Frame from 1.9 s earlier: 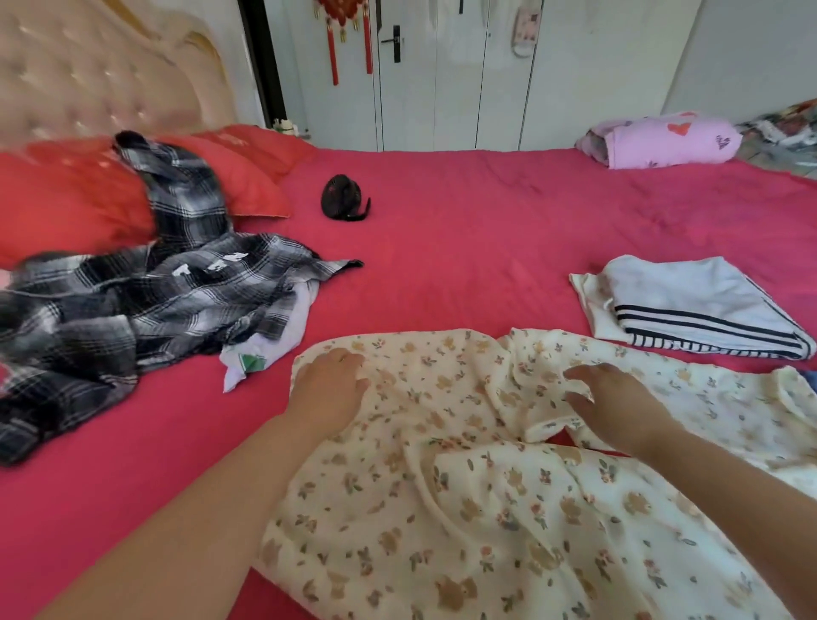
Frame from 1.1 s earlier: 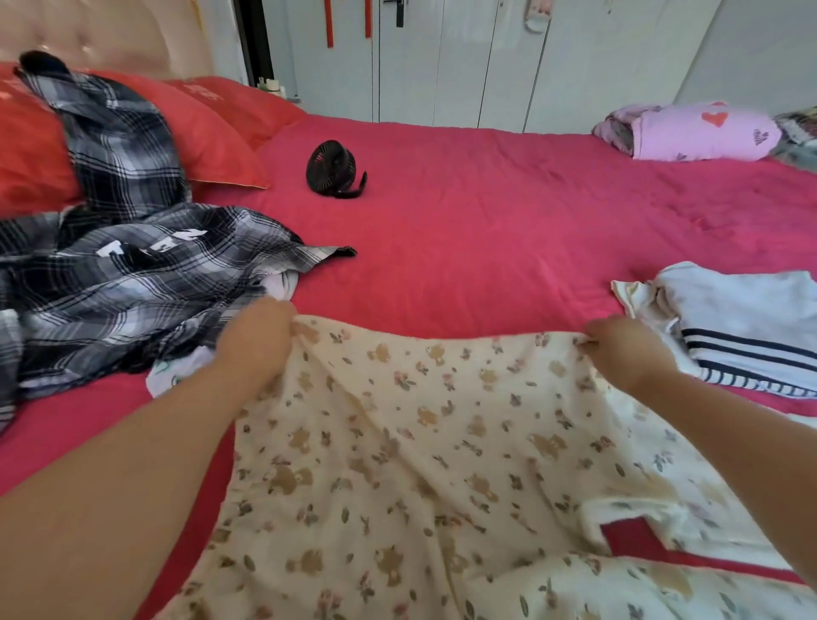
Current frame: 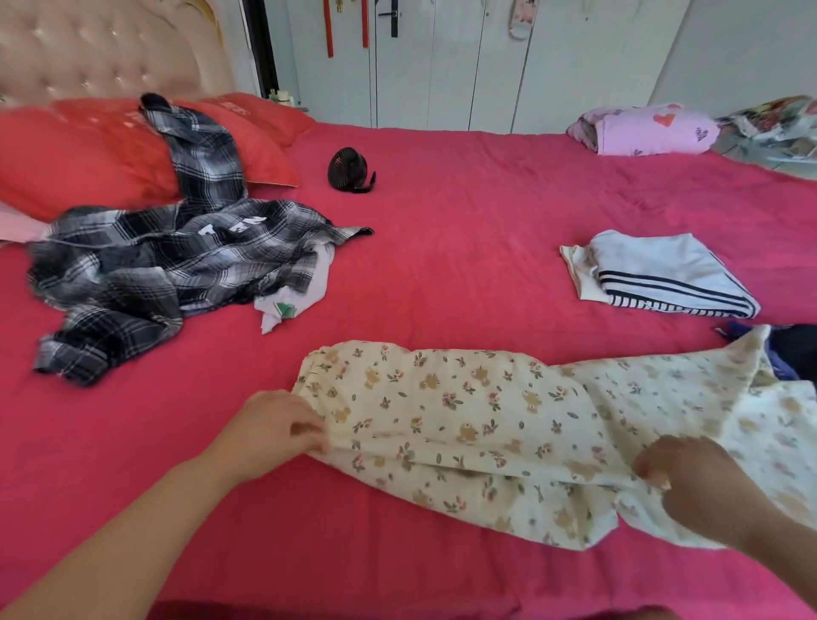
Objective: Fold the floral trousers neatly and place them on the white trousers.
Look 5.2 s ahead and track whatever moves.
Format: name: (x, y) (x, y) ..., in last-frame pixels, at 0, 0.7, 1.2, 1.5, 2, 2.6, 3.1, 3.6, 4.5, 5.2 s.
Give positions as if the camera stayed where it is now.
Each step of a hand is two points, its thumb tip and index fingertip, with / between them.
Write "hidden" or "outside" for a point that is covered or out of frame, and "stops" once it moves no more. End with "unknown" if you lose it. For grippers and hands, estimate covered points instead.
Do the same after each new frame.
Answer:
cream floral trousers: (549, 441) (552, 447) (491, 418) (460, 430) (444, 428) (491, 435) (490, 437) (501, 431) (529, 436) (519, 437)
left hand: (336, 436)/(334, 434) (335, 348)/(297, 377) (260, 326)/(241, 342) (212, 387)/(189, 410) (506, 423)/(500, 390) (587, 427)/(594, 410) (649, 467)/(652, 461) (691, 479)/(699, 464) (684, 493)/(672, 437) (689, 450)/(675, 407)
right hand: (667, 484)/(626, 475) (479, 420)/(477, 382) (407, 418)/(410, 376) (377, 447)/(377, 408) (543, 429)/(521, 395) (648, 389)/(628, 384) (743, 460)/(733, 457) (802, 409)/(793, 386) (796, 421)/outside (792, 477)/(784, 431)

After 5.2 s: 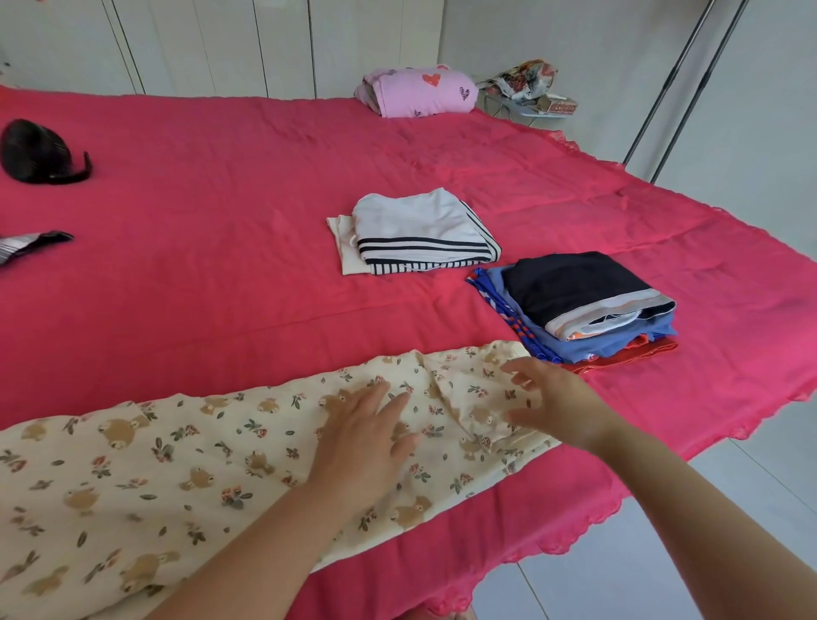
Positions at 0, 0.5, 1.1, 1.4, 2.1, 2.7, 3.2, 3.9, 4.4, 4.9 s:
cream floral trousers: (230, 479) (251, 478) (249, 481) (247, 476) (103, 521) (6, 560) (0, 566) outside outside outside
left hand: (416, 424)/(407, 379) (457, 426)/(437, 374) (483, 455)/(463, 400) (460, 417)/(446, 381) (328, 422)/(275, 385) (135, 445)/(131, 380) (240, 504)/(226, 442) (210, 409)/(241, 422) (113, 404)/(142, 392) outside
right hand: (505, 416)/(499, 371) (524, 348)/(526, 367) (532, 396)/(555, 395) (538, 384)/(546, 386) (330, 497)/(325, 439) (144, 573)/(159, 526) (292, 509)/(287, 450) (188, 520)/(226, 432) (132, 555)/(133, 560) outside

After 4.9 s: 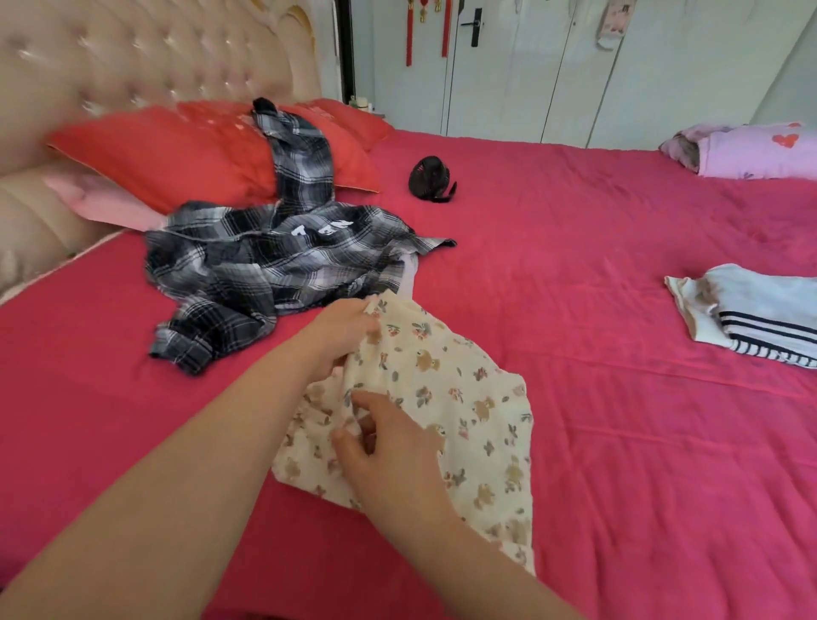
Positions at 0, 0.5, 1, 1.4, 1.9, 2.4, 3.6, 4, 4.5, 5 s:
cream floral trousers: (428, 415) (411, 438) (401, 439) (403, 449) (409, 452) (436, 451) (608, 438) (758, 389) (798, 302) (767, 307)
left hand: (372, 332)/(383, 328) (350, 398)/(334, 346) (316, 404)/(292, 365) (313, 408)/(270, 381) (336, 405)/(296, 362) (359, 406)/(332, 351) (586, 391)/(568, 345) (755, 327)/(734, 288) (791, 260)/(771, 234) (805, 282)/(785, 260)
right hand: (334, 419)/(341, 379) (382, 533)/(403, 493) (446, 563)/(411, 512) (443, 601)/(453, 575) (456, 439)/(481, 401) (523, 434)/(510, 387) (761, 456)/(737, 387) outside outside outside

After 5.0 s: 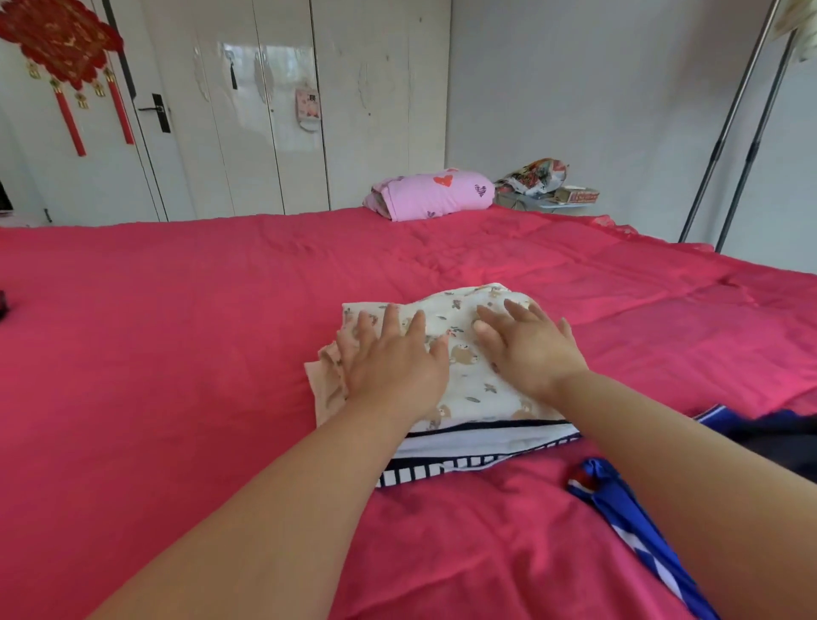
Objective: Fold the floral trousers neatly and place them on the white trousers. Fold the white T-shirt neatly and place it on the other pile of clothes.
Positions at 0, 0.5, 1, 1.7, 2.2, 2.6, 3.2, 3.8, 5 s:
left hand: (440, 333)/(417, 303) (444, 390)/(413, 361) (272, 445)/(252, 402) unknown
right hand: (478, 323)/(477, 301) (469, 378)/(472, 353) (387, 471)/(373, 402) unknown

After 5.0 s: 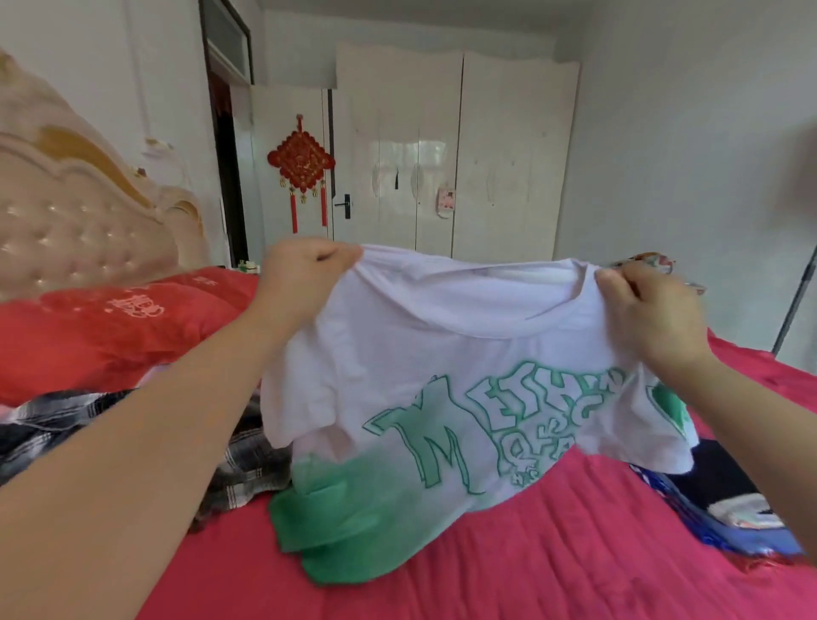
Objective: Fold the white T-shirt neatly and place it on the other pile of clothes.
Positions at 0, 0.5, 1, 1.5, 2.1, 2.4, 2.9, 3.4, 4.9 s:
white and green T-shirt: (460, 403) (470, 329) (465, 467) (450, 555) (443, 607) (433, 589) (434, 599) (433, 603) (431, 605)
left hand: (356, 245)/(341, 275) outside/(244, 42) (362, 292)/(343, 319) (367, 404)/(357, 405) (407, 477)/(398, 455) (448, 482)/(441, 453) (452, 510)/(437, 479) stops
right hand: (603, 268)/(611, 298) outside/(751, 43) (543, 289)/(563, 313) (470, 394)/(479, 400) (442, 463)/(441, 448) (462, 479)/(455, 456) (558, 484)/(558, 473) (510, 486)/(506, 461) (467, 498)/(459, 489)

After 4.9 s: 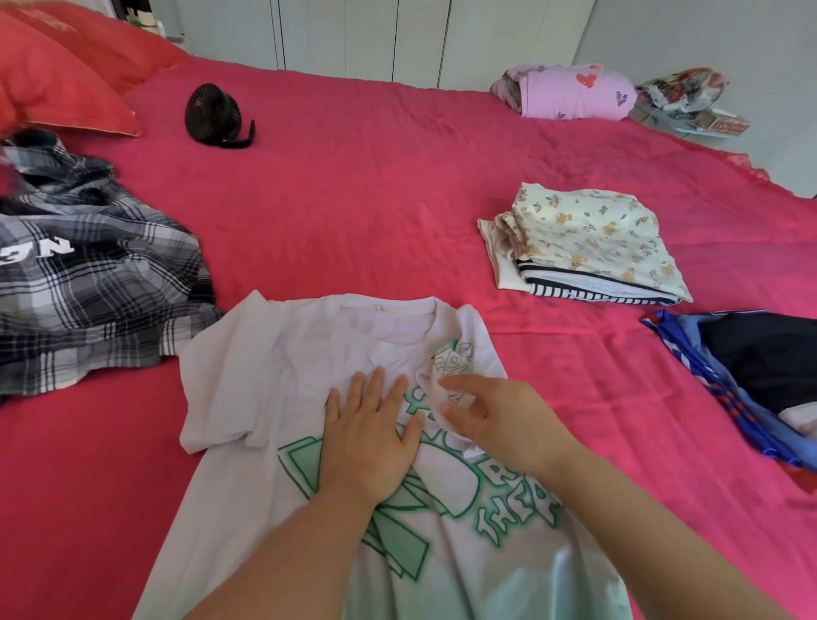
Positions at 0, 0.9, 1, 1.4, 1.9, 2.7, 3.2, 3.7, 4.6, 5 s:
white and green T-shirt: (383, 483) (383, 480) (380, 481) (388, 481) (386, 488) (400, 498) (398, 496) (408, 484) (403, 489) outside
left hand: (418, 410)/(401, 364) (416, 409)/(400, 366) (416, 409)/(399, 366) (422, 411)/(405, 371) (192, 380)/(184, 361) (389, 371)/(394, 371) (305, 409)/(314, 364) (312, 319)/(330, 292) (291, 255)/(307, 250) outside/(245, 590)
right hand: (447, 400)/(435, 382) (506, 319)/(496, 303) (474, 338)/(470, 335) (433, 388)/(429, 352) (350, 418)/(347, 381) (380, 421)/(366, 402) (392, 400)/(385, 363) (505, 328)/(487, 305) (517, 295)/(510, 295) outside

